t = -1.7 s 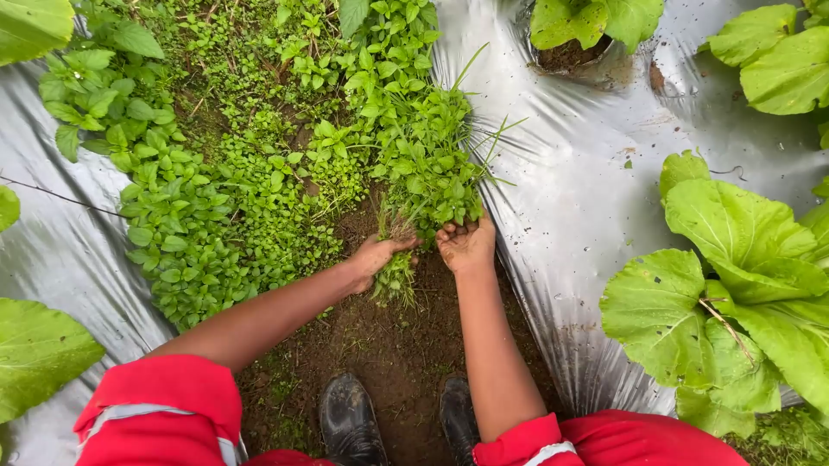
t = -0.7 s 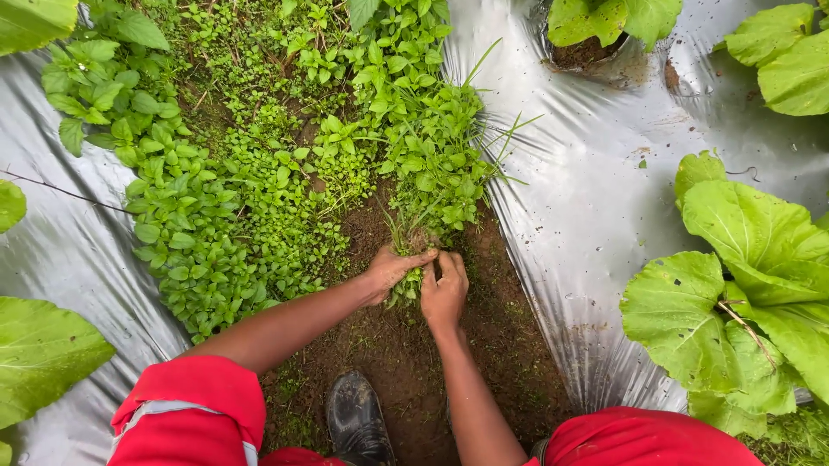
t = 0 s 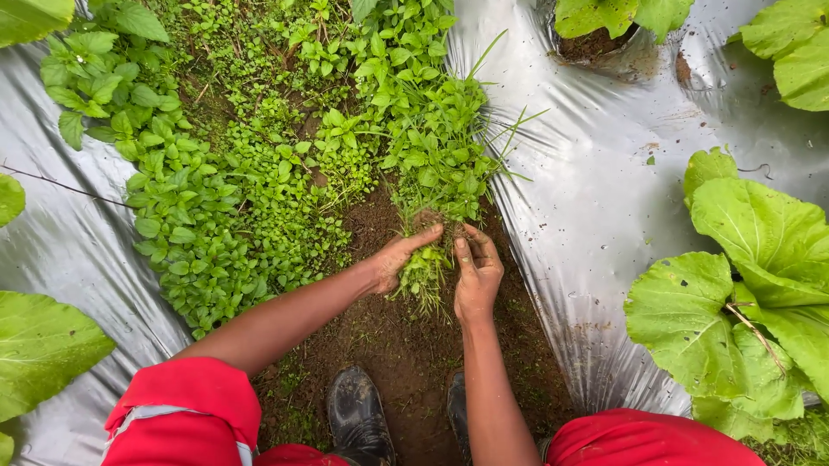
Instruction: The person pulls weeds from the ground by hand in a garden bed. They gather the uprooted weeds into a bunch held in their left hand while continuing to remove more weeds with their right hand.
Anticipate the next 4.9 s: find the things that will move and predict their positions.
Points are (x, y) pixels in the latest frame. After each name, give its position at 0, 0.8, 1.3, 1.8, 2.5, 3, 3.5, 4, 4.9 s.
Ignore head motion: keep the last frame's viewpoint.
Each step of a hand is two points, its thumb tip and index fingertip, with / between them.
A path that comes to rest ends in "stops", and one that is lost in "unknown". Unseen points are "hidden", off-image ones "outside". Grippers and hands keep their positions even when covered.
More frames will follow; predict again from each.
bunch of uprooted weeds: (425, 254) (422, 258) (410, 252) (424, 245) (403, 241) (398, 248) (392, 253) (395, 259) (407, 240)
left hand: (442, 227)/(434, 233) (424, 267)/(403, 242) (426, 241)/(387, 234) (448, 243)/(424, 256) (409, 236)/(406, 228) (408, 247)/(403, 247) (403, 253)/(391, 253) (401, 259)/(383, 251) (424, 217)/(399, 231)
right hand: (458, 241)/(466, 228) (453, 248)/(449, 248) (479, 244)/(472, 243) (453, 246)/(452, 235) (473, 249)/(469, 235) (486, 229)/(486, 217) (493, 223)/(483, 222) (486, 211)/(469, 220) (466, 219)/(462, 225)

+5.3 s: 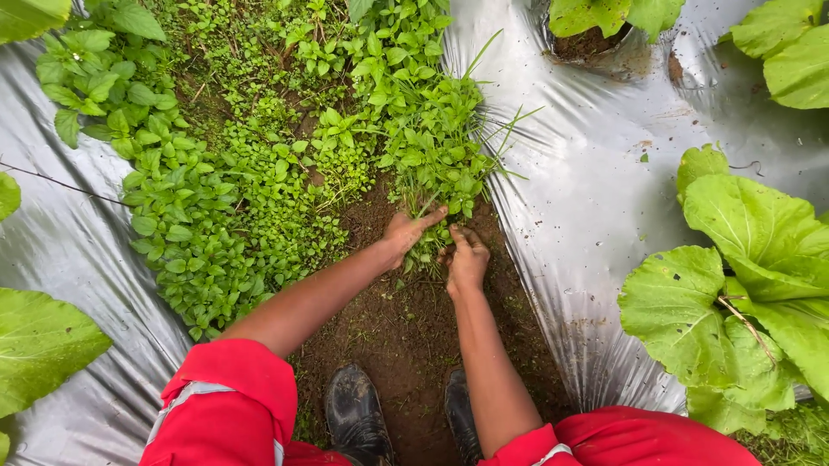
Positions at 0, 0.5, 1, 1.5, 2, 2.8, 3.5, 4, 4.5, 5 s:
bunch of uprooted weeds: (422, 230) (409, 242) (396, 244) (401, 245) (404, 241) (434, 229) (435, 228) (435, 226) (427, 243) (407, 243)
left hand: (443, 212)/(425, 234) (439, 233)/(427, 231) (418, 228)/(400, 244) (424, 232)/(397, 247) (423, 225)/(399, 238) (459, 218)/(433, 225) (452, 230)/(432, 237) (449, 226)/(430, 234) (454, 236)/(430, 246) (424, 228)/(401, 248)
right hand: (453, 228)/(452, 232) (430, 253)/(425, 252) (465, 215)/(460, 221) (431, 241)/(426, 252) (462, 216)/(454, 220) (461, 241)/(451, 241) (476, 207)/(466, 221) (478, 208)/(470, 224) (472, 199)/(464, 211) (469, 211)/(464, 218)

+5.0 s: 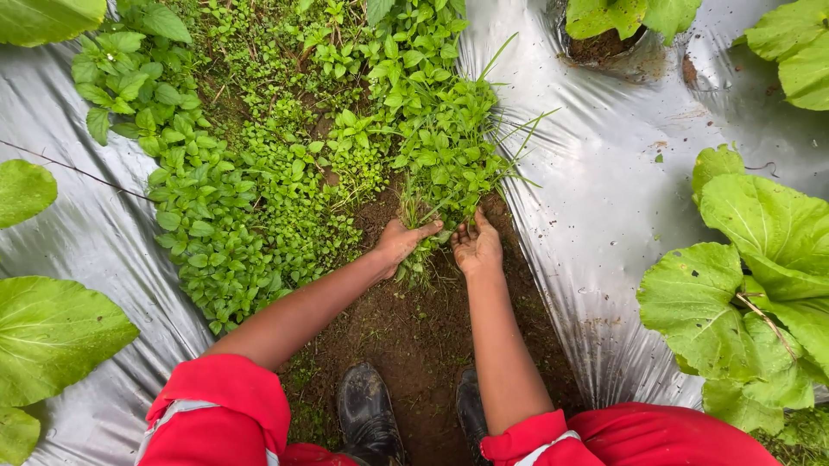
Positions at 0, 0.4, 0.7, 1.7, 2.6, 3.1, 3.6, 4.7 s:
bunch of uprooted weeds: (418, 239) (450, 221) (443, 239) (393, 251) (397, 266) (400, 272) (396, 268) (394, 265)
left hand: (435, 225)/(413, 244) (466, 209)/(445, 223) (446, 209)/(442, 219) (409, 233)/(400, 240) (405, 249)/(386, 269) (419, 257)/(389, 274) (426, 260)/(394, 269) (419, 258)/(396, 272)
right hand: (479, 209)/(473, 216) (477, 224)/(475, 222) (475, 235)/(471, 234) (477, 204)/(464, 208) (412, 265)/(412, 262) (467, 209)/(460, 209) (418, 269)/(410, 274) (421, 266)/(407, 272)

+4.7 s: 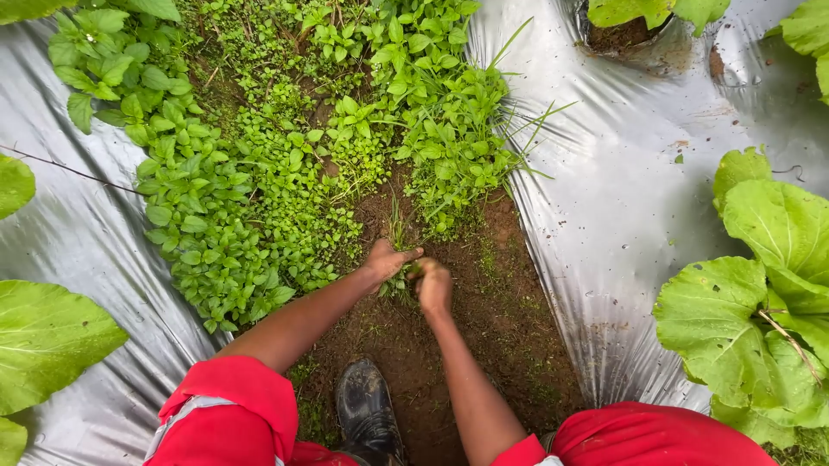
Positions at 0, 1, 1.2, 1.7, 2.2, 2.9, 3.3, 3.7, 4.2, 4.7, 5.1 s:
right hand: (425, 261)/(411, 267) (484, 212)/(475, 211) (462, 224)/(459, 223) (449, 226)/(445, 228) (457, 224)/(441, 235) (419, 273)/(415, 280) (480, 227)/(461, 234) (442, 243)/(436, 247) (452, 231)/(442, 235) (443, 235)/(461, 217) (454, 238)/(453, 232)

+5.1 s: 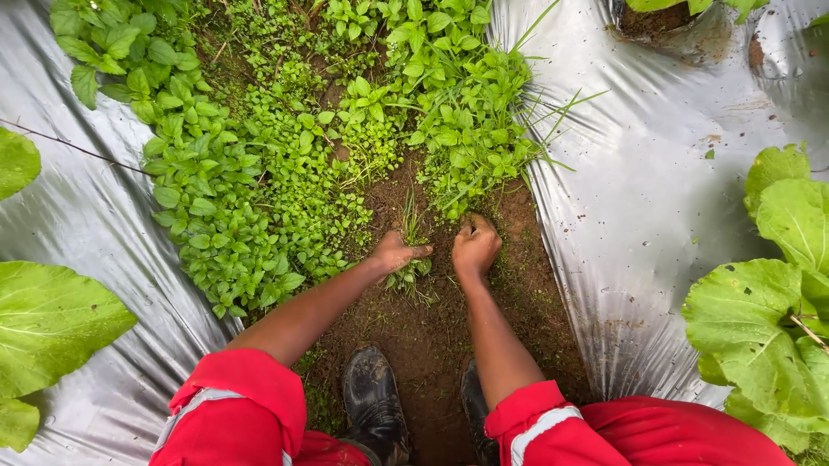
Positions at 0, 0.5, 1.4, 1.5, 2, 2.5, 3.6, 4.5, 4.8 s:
right hand: (465, 229)/(465, 223) (450, 230)/(465, 211) (456, 234)/(451, 228) (450, 252)/(442, 245) (447, 230)/(444, 218) (437, 228)/(437, 209) (452, 250)/(456, 240) (477, 209)/(482, 227) (458, 237)/(460, 242)

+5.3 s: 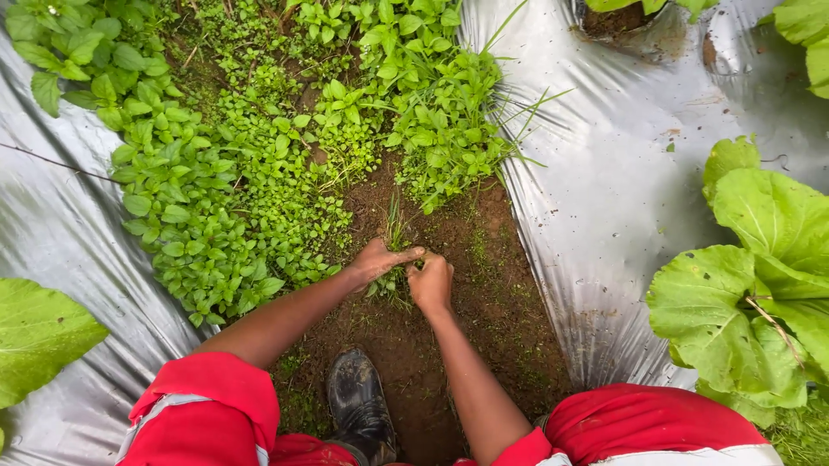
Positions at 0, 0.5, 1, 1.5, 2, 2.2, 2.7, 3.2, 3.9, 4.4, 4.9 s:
bunch of uprooted weeds: (394, 264) (396, 267) (395, 256) (385, 273) (378, 284) (378, 285) (377, 283) (377, 284) (427, 217) (442, 217) (446, 211)
left hand: (419, 253)/(391, 265) (419, 263)/(389, 248) (419, 240)/(391, 254) (397, 268)/(382, 263) (399, 278)/(379, 279) (398, 277)/(380, 279) (396, 280)/(380, 280) (396, 275)/(382, 274) (458, 185)/(426, 212) (465, 205)/(437, 216) (478, 189)/(450, 193)
right hand: (411, 268)/(412, 268) (424, 275)/(431, 257) (437, 254)/(431, 244) (477, 178)/(467, 181) (479, 187)/(477, 193) (479, 190)/(480, 196) (475, 194)/(478, 215) (473, 196)/(476, 221) (466, 193)/(462, 190) (490, 188)/(474, 194) (483, 188)/(477, 204)

